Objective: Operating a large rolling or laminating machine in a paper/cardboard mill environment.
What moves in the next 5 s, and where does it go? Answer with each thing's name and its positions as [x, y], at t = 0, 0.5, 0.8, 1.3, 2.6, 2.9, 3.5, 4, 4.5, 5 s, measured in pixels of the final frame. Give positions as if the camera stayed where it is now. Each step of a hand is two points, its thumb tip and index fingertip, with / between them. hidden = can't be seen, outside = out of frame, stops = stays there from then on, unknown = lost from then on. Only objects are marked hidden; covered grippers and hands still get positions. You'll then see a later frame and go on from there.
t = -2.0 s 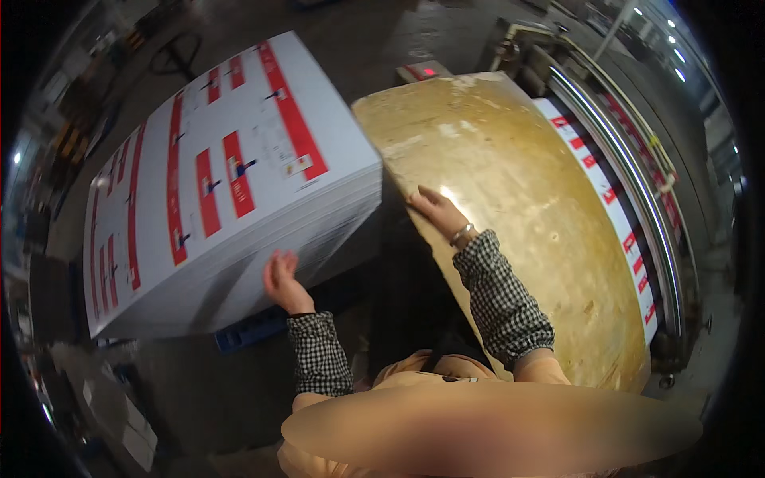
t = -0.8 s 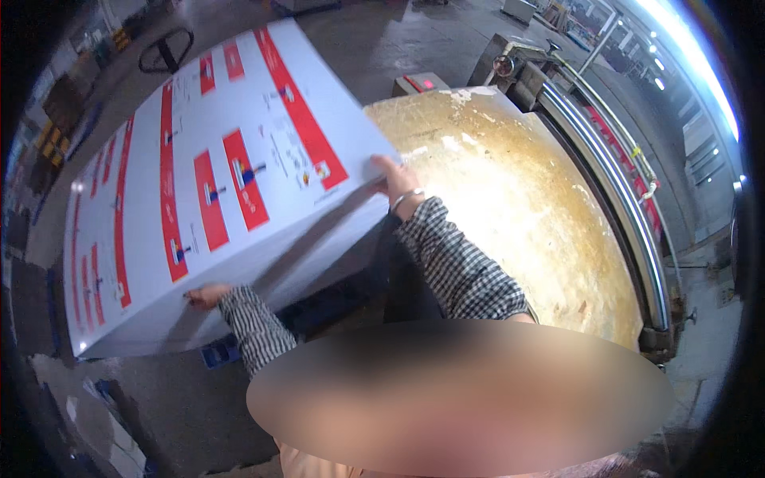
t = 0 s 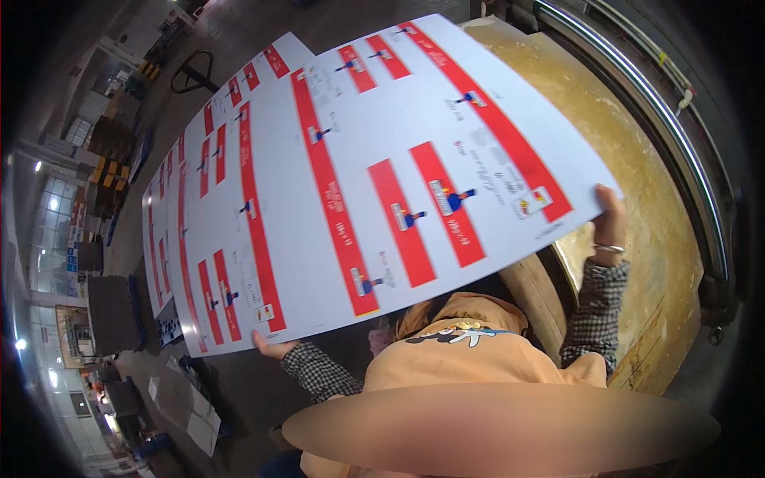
batch of red and white printed sheets: [335, 179] [288, 307] [337, 328] [393, 271] [316, 266] [352, 258] [384, 237] [376, 265] [386, 264] [373, 267]
left hand: [253, 333]/[254, 314] [234, 310]/[240, 290] [277, 288]/[285, 274] [326, 263]/[335, 255] [258, 146]/[262, 147] [263, 144]/[269, 147] [288, 149]/[291, 154] [295, 166]/[303, 168] [314, 201]/[317, 203] [316, 198]/[315, 197]
right hand: [603, 185]/[595, 182] [603, 337]/[599, 325] [532, 422]/[535, 411] [500, 452]/[503, 446] [484, 477]/[491, 477] [471, 473]/[470, 470] [470, 461]/[463, 460] [460, 462]/[449, 456] [488, 446]/[478, 443] [422, 350]/[447, 351]

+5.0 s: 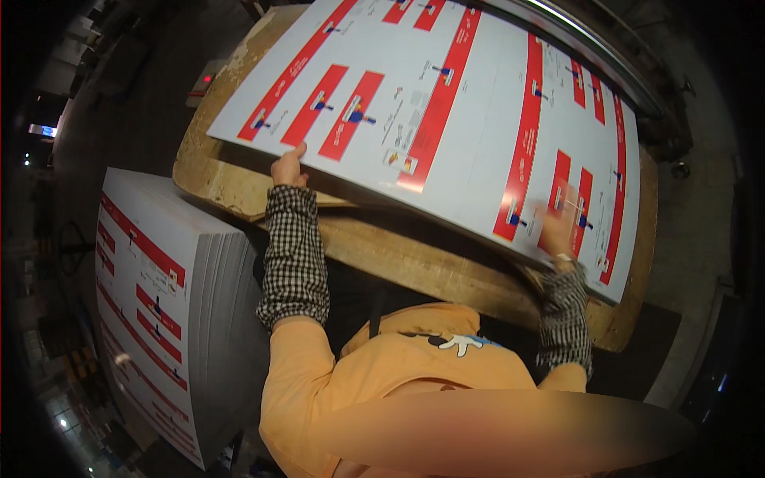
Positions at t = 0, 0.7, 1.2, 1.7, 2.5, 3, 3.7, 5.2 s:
batch of red and white printed sheets: [472, 119] [455, 130] [426, 177] stops
red and white printed sheet: hidden hidden [485, 96] [489, 68] outside hidden hidden hidden
red and white printed sheet: hidden hidden hidden hidden [483, 99] [484, 49] hidden hidden
left hand: [303, 142]/[293, 155] [397, 189]/[407, 187] [418, 202]/[425, 199] [419, 197]/[421, 205] [413, 204]/[416, 202] [416, 201]/[420, 204] [412, 204]/[413, 201] [415, 194]/[420, 199]
right hand: [543, 212]/[562, 194] [445, 210]/[441, 176] [459, 191]/[460, 187] [456, 162]/[461, 154] [450, 214]/[449, 198] [435, 212]/[440, 168] [452, 217]/[448, 202] [443, 182]/[450, 149]

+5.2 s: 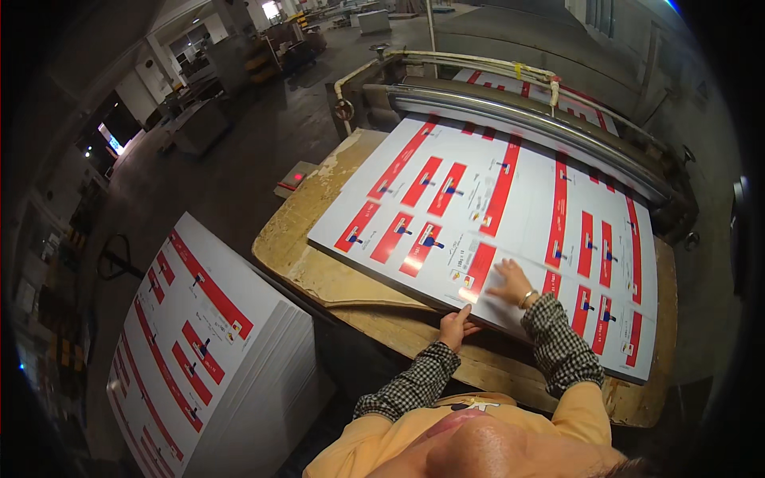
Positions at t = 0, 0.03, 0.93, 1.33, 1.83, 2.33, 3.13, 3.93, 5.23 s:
red and white printed sheet: hidden hidden [519, 216] [528, 172] hidden hidden hidden hidden hidden
red and white printed sheet: hidden hidden hidden hidden [524, 224] [529, 191] hidden hidden hidden
right hand: [490, 294]/[495, 267] [486, 302]/[491, 272] [501, 312]/[497, 302] [484, 320]/[491, 298] [494, 314]/[493, 305] [479, 304]/[487, 275] [495, 316]/[494, 308] [506, 296]/[505, 289] [495, 324]/[492, 314]

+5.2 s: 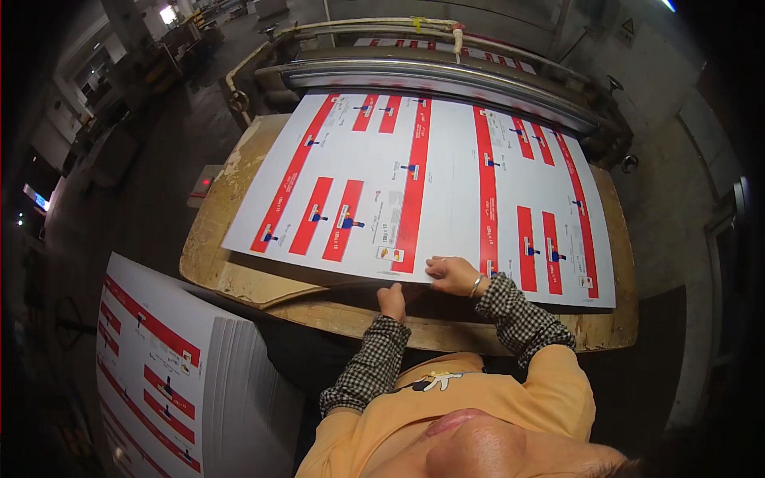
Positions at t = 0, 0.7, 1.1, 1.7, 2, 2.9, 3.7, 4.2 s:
red and white printed sheet: [442, 185] [451, 112] hidden hidden hidden hidden hidden hidden
red and white printed sheet: hidden [444, 192] [443, 178] [447, 116] hidden hidden hidden hidden
red and white printed sheet: hidden hidden hidden hidden [438, 168] [448, 109] hidden hidden
red and white printed sheet: hidden hidden hidden hidden hidden [441, 185] [445, 145] hidden
right hand: [437, 284]/[432, 273] [442, 273]/[435, 251] [443, 278]/[436, 267] [436, 281]/[433, 253] [451, 253]/[444, 245] [442, 279]/[432, 260] [433, 239]/[439, 225] [446, 256]/[440, 248]

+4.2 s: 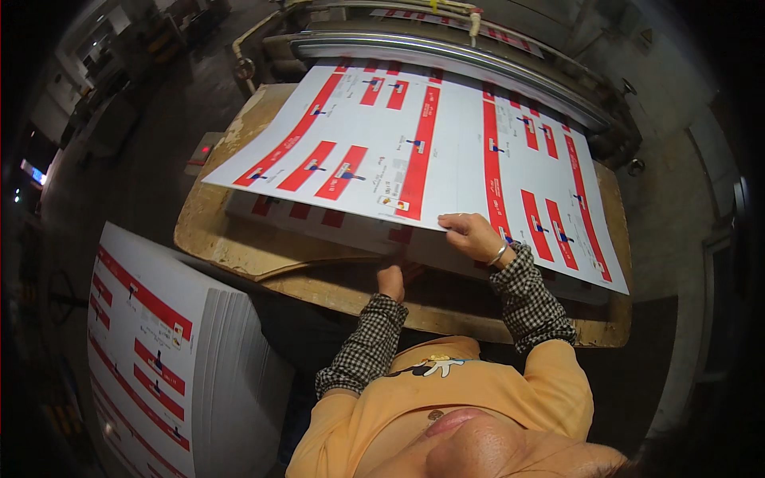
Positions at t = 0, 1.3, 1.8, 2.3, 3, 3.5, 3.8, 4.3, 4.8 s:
red and white printed sheet: hidden [454, 164] [455, 125] hidden hidden hidden hidden hidden hidden
red and white printed sheet: hidden hidden hidden [457, 155] [458, 110] hidden hidden hidden hidden
red and white printed sheet: hidden hidden hidden hidden hidden [447, 161] [448, 158] [454, 144] [450, 90]
right hand: [450, 237]/[445, 229] [434, 252]/[434, 243] [421, 242]/[421, 213] [440, 240]/[432, 225] [420, 263]/[420, 226] [431, 261]/[426, 234] [443, 240]/[441, 234] [445, 213]/[450, 204] [444, 232]/[438, 235]

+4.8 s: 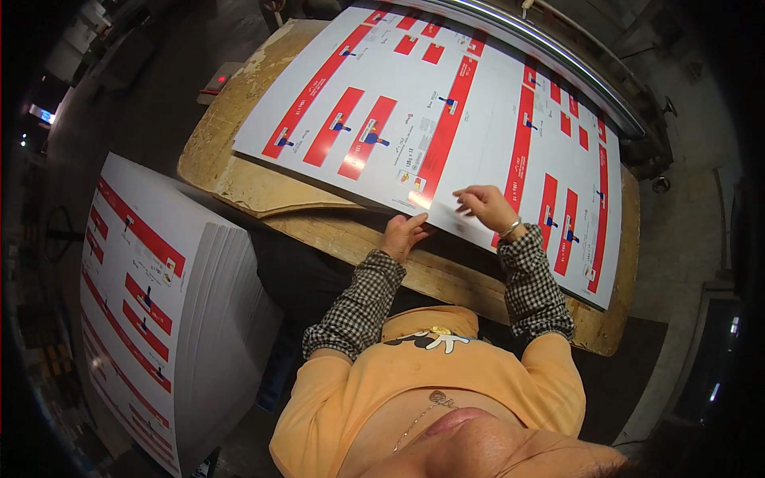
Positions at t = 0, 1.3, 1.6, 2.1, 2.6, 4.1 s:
red and white printed sheet: [472, 131] [490, 90] hidden hidden hidden hidden
red and white printed sheet: hidden hidden [470, 124] [474, 121] [495, 68] hidden
right hand: [463, 197]/[456, 198] [440, 203]/[448, 185] [456, 208]/[448, 193] [450, 219]/[447, 202] [442, 238]/[445, 190] [449, 206]/[450, 196]

